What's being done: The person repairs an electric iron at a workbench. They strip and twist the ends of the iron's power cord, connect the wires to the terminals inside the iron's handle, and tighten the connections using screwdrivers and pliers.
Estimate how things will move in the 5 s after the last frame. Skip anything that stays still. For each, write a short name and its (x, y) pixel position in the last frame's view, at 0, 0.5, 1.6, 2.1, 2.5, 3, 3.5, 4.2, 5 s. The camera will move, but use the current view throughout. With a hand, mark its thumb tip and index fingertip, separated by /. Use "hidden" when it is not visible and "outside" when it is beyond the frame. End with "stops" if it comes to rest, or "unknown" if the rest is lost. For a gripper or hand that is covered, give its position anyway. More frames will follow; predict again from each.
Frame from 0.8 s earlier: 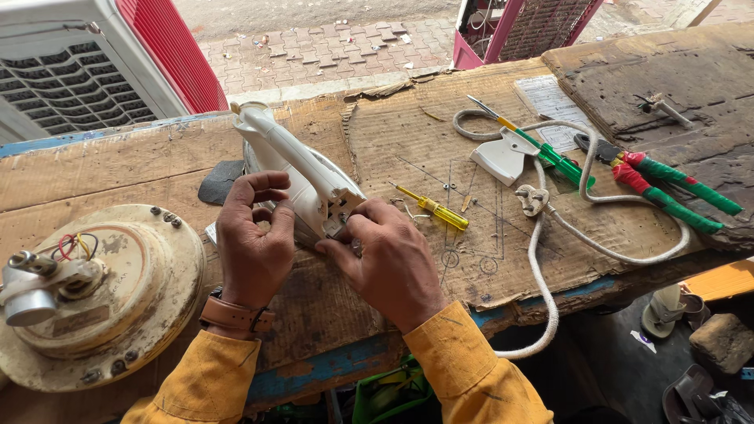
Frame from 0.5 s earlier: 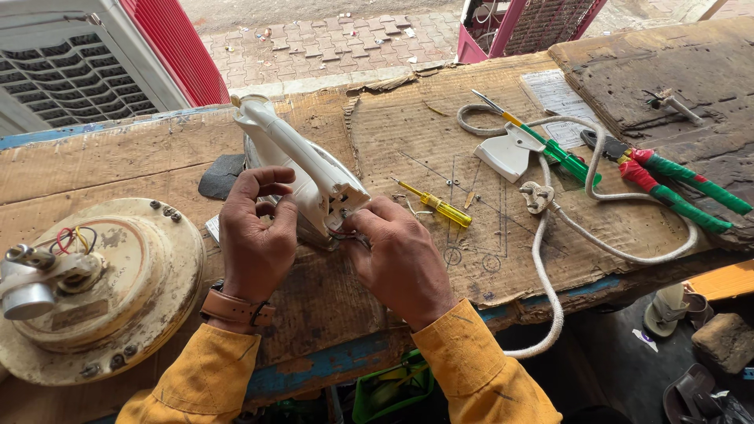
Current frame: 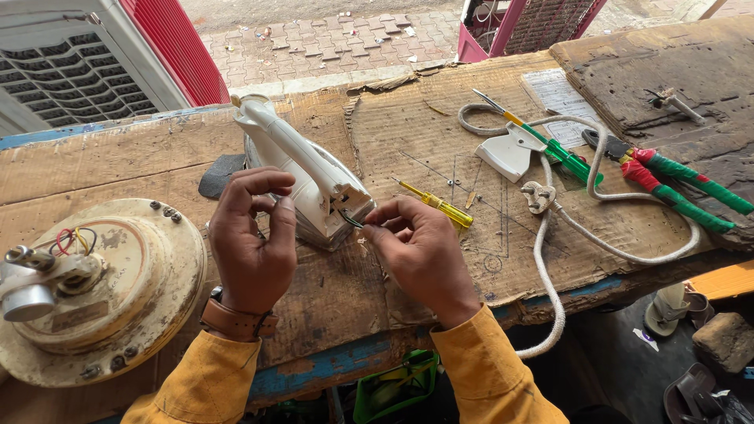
white braided power cord with plug: (537, 247) (535, 245) (520, 237) (517, 233) (522, 236) (522, 238) (517, 237) (521, 236) (518, 161)
left hand: (288, 198)/(289, 184) (393, 254)/(402, 231) (387, 258)/(391, 242) (390, 250)/(392, 236) (393, 250)/(392, 236) (390, 253)/(393, 238) (390, 249)/(390, 237) stops
right hand: (366, 229)/(367, 223) (406, 249)/(400, 238) (407, 242)/(411, 256) (431, 241)/(436, 220) (409, 245)/(409, 235) (412, 240)/(412, 250) (435, 234)/(430, 234) (408, 248)/(406, 241) (480, 224)/(480, 216)

